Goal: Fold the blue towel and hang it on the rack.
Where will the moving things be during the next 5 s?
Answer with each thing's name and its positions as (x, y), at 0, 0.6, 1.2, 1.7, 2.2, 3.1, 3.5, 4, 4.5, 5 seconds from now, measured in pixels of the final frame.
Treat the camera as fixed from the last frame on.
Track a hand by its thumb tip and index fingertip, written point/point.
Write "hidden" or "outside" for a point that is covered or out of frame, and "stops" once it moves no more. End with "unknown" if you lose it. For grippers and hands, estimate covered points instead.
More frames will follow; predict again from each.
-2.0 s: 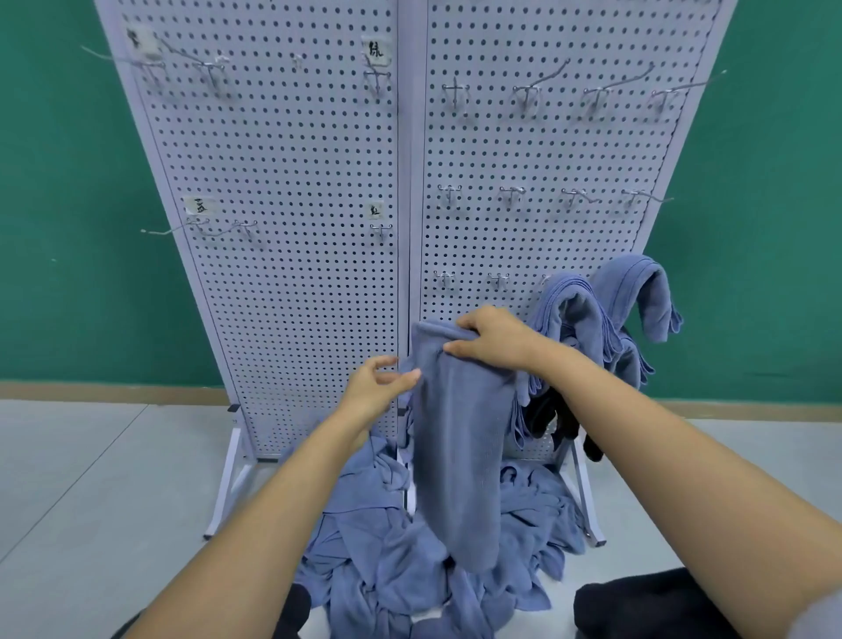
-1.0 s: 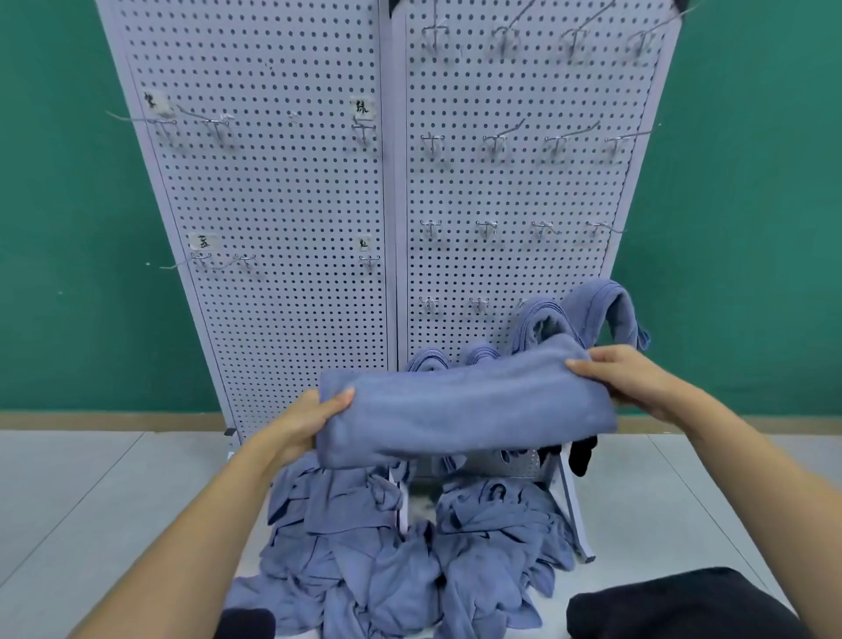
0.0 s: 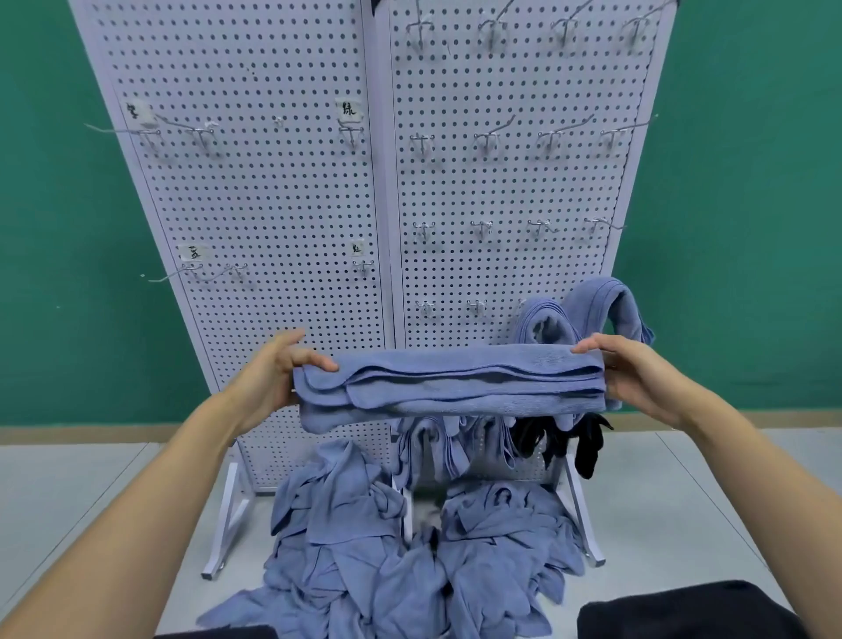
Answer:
blue towel: (451, 383) (472, 408) (451, 335) (496, 317) (521, 254) (496, 288) (479, 352) stops
left hand: (312, 331)/(335, 378) (387, 482)/(380, 464) (452, 414)/(429, 373) (463, 347)/(468, 352) (457, 311)/(475, 300) (479, 343)/(461, 307) (445, 397)/(440, 381) (412, 540)/(416, 535) (452, 524)/(450, 517) (472, 519)/(474, 517)
right hand: (588, 341)/(574, 355) (521, 333)/(520, 323) (486, 298)/(489, 297) (476, 382)/(479, 338) (526, 294)/(512, 279) (493, 341)/(495, 313) (497, 411)/(497, 392) (473, 535)/(469, 532) (491, 516)/(481, 507) (489, 531)/(484, 528)

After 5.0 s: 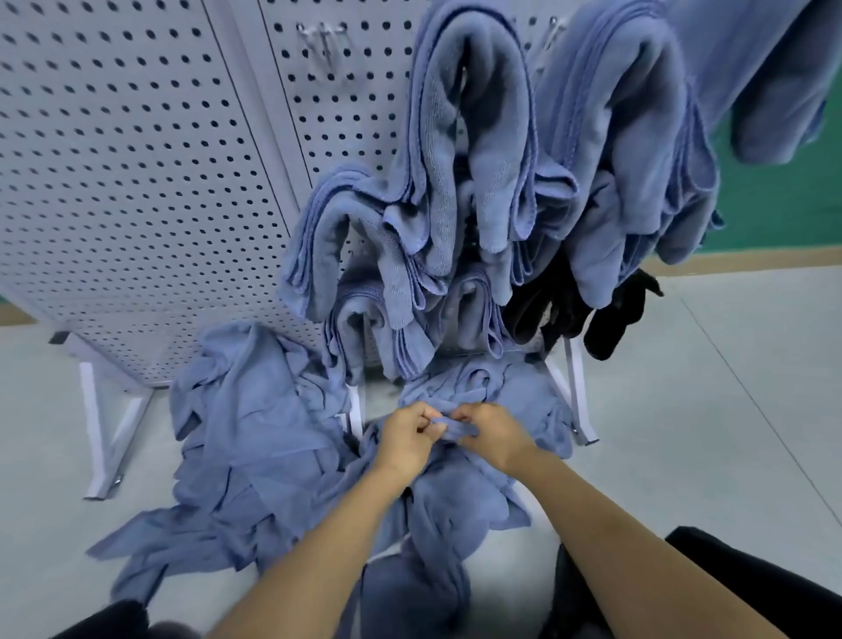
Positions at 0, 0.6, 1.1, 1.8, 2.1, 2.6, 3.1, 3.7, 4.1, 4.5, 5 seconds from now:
blue towel: (450, 448) (422, 415) (338, 415) (395, 456) (361, 459) (328, 448) (369, 448) (359, 457) (368, 473) (374, 494) (346, 468)
left hand: (438, 424)/(441, 429) (435, 257)/(361, 172) (307, 258)/(331, 269) (340, 295)/(324, 291) (315, 283)/(349, 286) (215, 222)/(295, 225) (122, 286)/(121, 313) (88, 304)/(35, 283) (45, 288)/(24, 288) (33, 292)/outside (47, 376)/(35, 309)
right hand: (461, 434)/(454, 427) (476, 216)/(435, 237) (375, 130)/(359, 88) (369, 190)/(361, 197) (350, 225)/(347, 209) (407, 248)/(394, 296) (636, 147)/(558, 197) (611, 298)/(573, 283) (636, 242)/(596, 287) (634, 238)/(665, 264) (588, 318)/(566, 276)

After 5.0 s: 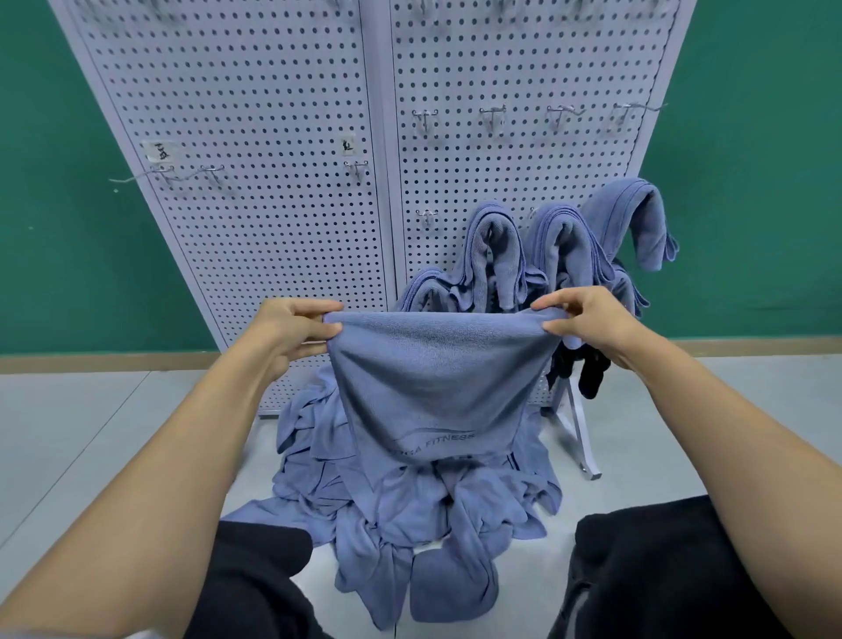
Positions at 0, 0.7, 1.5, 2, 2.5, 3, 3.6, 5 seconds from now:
blue towel: (439, 385) (425, 364) (430, 376) (446, 375) (464, 379) (462, 310) (476, 330) (438, 312)
left hand: (341, 333)/(343, 309) (301, 290)/(304, 299) (427, 289)/(428, 289) (428, 290)/(437, 288) (417, 305)/(415, 296) (418, 378)/(412, 406) (351, 304)/(357, 316) (364, 367)/(369, 340)
right hand: (543, 328)/(532, 310) (542, 278)/(556, 291) (436, 293)/(439, 296) (468, 286)/(453, 274) (455, 296)/(483, 309) (462, 173)/(481, 193) (590, 268)/(591, 300) (468, 195)/(463, 198)

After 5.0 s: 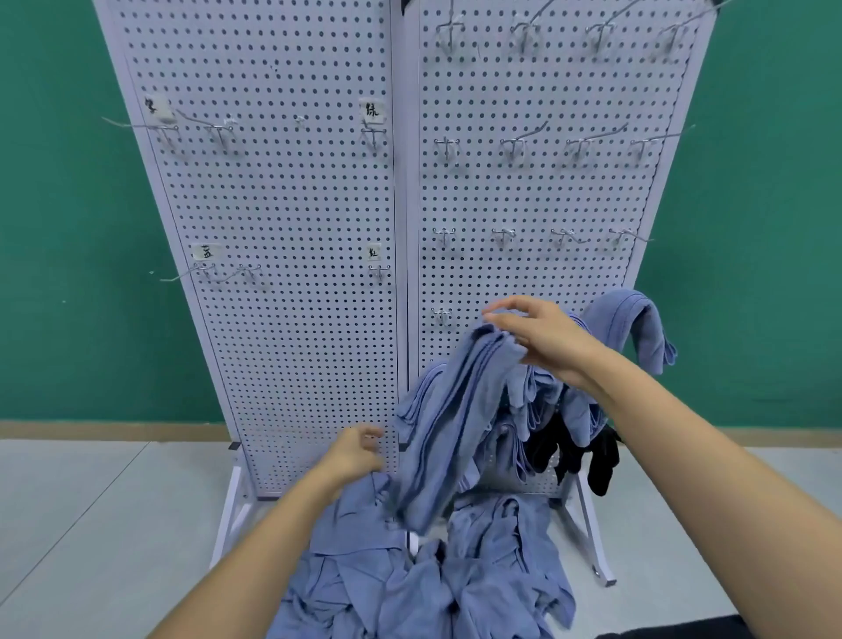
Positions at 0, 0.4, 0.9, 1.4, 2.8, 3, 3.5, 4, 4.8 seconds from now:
blue towel: (457, 422) (440, 391) (443, 404) (449, 332) (442, 356) stops
blue towel: hidden hidden hidden hidden hidden outside outside (470, 637) (454, 507)
left hand: (380, 466)/(384, 436) (473, 429)/(412, 385) (412, 364)/(413, 358) (425, 326)/(432, 313) (425, 400)/(423, 391) (438, 477)/(442, 475) (455, 576)/(463, 579) (450, 577)/(453, 577) (474, 421)/(486, 419)
right hand: (486, 318)/(481, 318) (436, 294)/(437, 297) (510, 365)/(509, 363) (483, 329)/(477, 304) (482, 415)/(487, 396) (498, 498)/(498, 489) (526, 594)/(525, 595) (493, 580)/(494, 585) (469, 468)/(467, 416)

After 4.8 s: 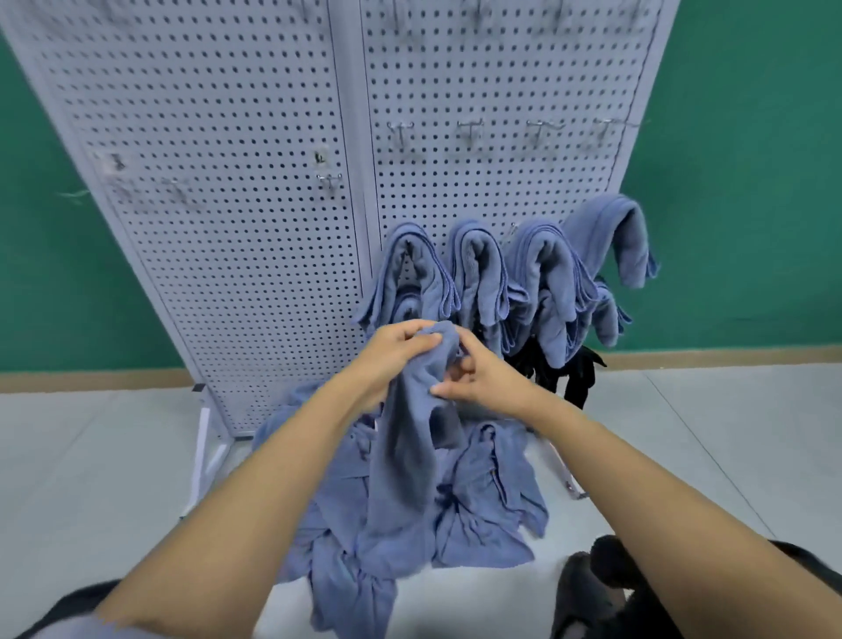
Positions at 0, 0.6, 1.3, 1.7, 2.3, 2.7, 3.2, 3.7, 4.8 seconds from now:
blue towel: (412, 428) (409, 442) (374, 357) (388, 415) (406, 388) (429, 374) (405, 364) (425, 374) (417, 404)
left hand: (437, 340)/(450, 337) (425, 408)/(424, 402) (359, 280)/(394, 289) (351, 301)/(367, 312) (309, 317)/(308, 327) (287, 266)/(289, 270) (258, 249)/(248, 255) (292, 265)/(290, 259) (331, 325)/(329, 332)
right hand: (431, 390)/(430, 337) (456, 311)/(446, 313) (419, 304)/(396, 345) (438, 296)/(425, 309) (518, 294)/(523, 311) (540, 246)/(537, 258) (546, 245)/(564, 228) (558, 264)/(551, 259) (495, 309)/(499, 316)

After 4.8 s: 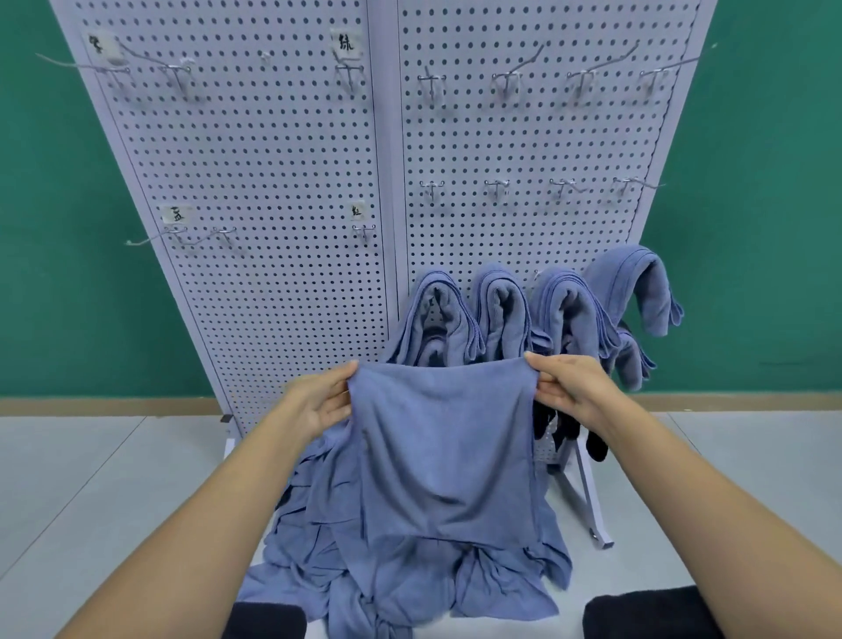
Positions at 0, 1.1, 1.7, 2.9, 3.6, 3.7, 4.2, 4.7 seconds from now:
blue towel: (447, 451) (440, 434) (453, 397) (464, 338) (536, 351) (567, 349) (625, 239) (662, 243)
left hand: (363, 368)/(361, 375) (435, 362)/(454, 355) (381, 410)/(377, 409) (323, 338)/(344, 311) (439, 398)/(444, 387) (476, 369)/(481, 356) (606, 291)/(572, 235) (663, 195)/(675, 199)
right hand: (521, 358)/(525, 364) (460, 385)/(460, 337) (430, 306)/(448, 314) (584, 320)/(577, 314) (577, 247)/(580, 255) (570, 235)/(578, 240) (699, 146)/(700, 154) (677, 229)/(678, 194)

